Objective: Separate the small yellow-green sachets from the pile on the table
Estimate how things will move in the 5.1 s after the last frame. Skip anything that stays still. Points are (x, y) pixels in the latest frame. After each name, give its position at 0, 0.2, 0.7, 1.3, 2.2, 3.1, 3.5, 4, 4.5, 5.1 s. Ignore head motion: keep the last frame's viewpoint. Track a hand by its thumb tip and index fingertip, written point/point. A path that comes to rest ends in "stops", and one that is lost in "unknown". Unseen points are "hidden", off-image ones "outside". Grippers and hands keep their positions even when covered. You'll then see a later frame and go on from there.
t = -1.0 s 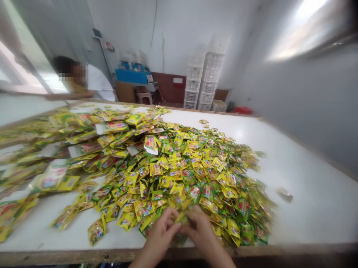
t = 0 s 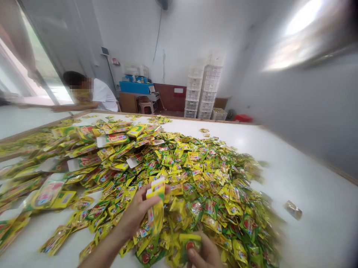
yellow-green carton with white flap: (156, 206) (152, 239) (156, 241) (167, 230) (171, 253) (176, 237) (174, 244) (177, 247) (177, 254) (176, 241)
bunch of small yellow-green sachets: (190, 246) (187, 235) (181, 265) outside outside outside outside (191, 224) (180, 229) (189, 214)
left hand: (160, 195)/(165, 188) (160, 218)/(166, 221) (161, 210)/(169, 209) (175, 236)/(176, 227) outside/(183, 249) (178, 252)/(182, 239) outside/(183, 246) outside/(184, 258) outside/(182, 254) (186, 267)/(182, 249)
right hand: (192, 249)/(186, 244) (187, 235)/(185, 229) (176, 261)/(177, 252) (173, 263)/(168, 246) outside/(170, 266) (177, 246)/(174, 245) (176, 258)/(178, 262) (187, 217)/(189, 216) (175, 226)/(176, 225) (178, 229)/(175, 226)

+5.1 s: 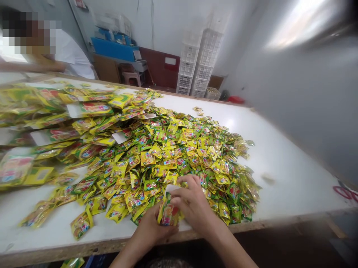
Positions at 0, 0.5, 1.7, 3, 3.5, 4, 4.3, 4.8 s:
yellow-green carton with white flap: (169, 208) (160, 200) (151, 229) (162, 210) (164, 211) (162, 218) (160, 217) (160, 221)
left hand: (178, 227)/(175, 214) (155, 195)/(167, 191) (149, 222)/(153, 215) (168, 215)/(169, 205) (163, 209)/(163, 195) (159, 208)/(161, 201) (160, 205)/(162, 197) (159, 219)/(164, 211)
right hand: (171, 199)/(169, 198) (168, 213)/(168, 202) (157, 246)/(163, 214) (176, 210)/(175, 206) (172, 204)/(172, 202) (168, 209)/(167, 203) (166, 206)/(166, 202) (168, 216)/(165, 212)

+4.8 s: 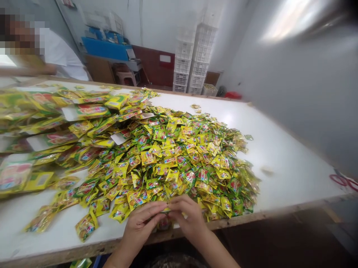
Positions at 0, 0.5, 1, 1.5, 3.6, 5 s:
bunch of small yellow-green sachets: hidden hidden hidden hidden (182, 181) (174, 210)
left hand: (162, 216)/(167, 208) (163, 218)/(163, 201) (162, 217)/(164, 209) (161, 215)/(160, 208) (129, 211)/(131, 207) (127, 147)/(126, 146)
right hand: (171, 213)/(168, 209) (169, 212)/(169, 207) (166, 210)/(161, 207) (165, 209)/(158, 211) (178, 181)/(181, 174) (168, 222)/(163, 222)

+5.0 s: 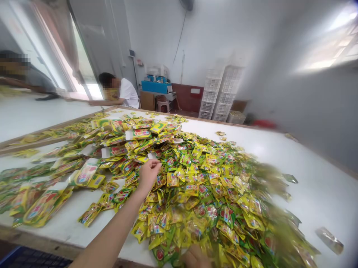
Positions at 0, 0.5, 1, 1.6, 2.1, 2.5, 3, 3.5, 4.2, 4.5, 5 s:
yellow-green carton with white flap: (154, 157) (150, 159) (154, 179) (194, 253) (196, 252) (197, 251) (195, 255) (198, 250) (198, 251) (198, 252) hidden
bunch of small yellow-green sachets: (193, 246) hidden hidden (196, 232) (201, 235) hidden hidden hidden hidden hidden hidden
left hand: (161, 164)/(160, 163) (152, 156)/(149, 157) (149, 177)/(146, 176) (198, 250)/(199, 230) (203, 253)/(205, 243) (196, 243)/(201, 236) (191, 242)/(198, 233) (196, 229)/(197, 224) (197, 236)/(202, 232) (199, 255)/(202, 241) unknown

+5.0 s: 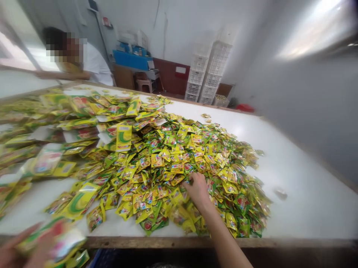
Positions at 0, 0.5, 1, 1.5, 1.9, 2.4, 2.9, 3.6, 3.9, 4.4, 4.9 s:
yellow-green carton with white flap: (80, 201) (80, 201) (81, 201) (145, 218) (174, 215) (174, 217) stops
bunch of small yellow-green sachets: (187, 182) (170, 197) (179, 206) (171, 216) (181, 195) (183, 199) (181, 203) (181, 206) hidden hidden hidden
right hand: (185, 181)/(189, 181) (177, 199)/(170, 201) (182, 207)/(175, 199) (168, 222)/(165, 214) (183, 199)/(184, 191) (187, 202)/(183, 196) (188, 210)/(183, 214) (185, 208)/(182, 206) (178, 210)/(176, 208) (186, 206)/(183, 204) (179, 208)/(178, 206)

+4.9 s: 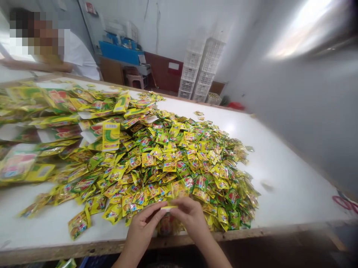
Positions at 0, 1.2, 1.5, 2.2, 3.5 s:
yellow-green carton with white flap: (111, 136) (111, 136) (111, 136) (134, 209) (159, 216)
bunch of small yellow-green sachets: hidden (186, 191) (181, 195) (170, 220) hidden
right hand: (172, 208)/(171, 206) (185, 196)/(192, 194) (184, 199)/(184, 190) (170, 220)/(173, 211) (157, 223)/(156, 222)

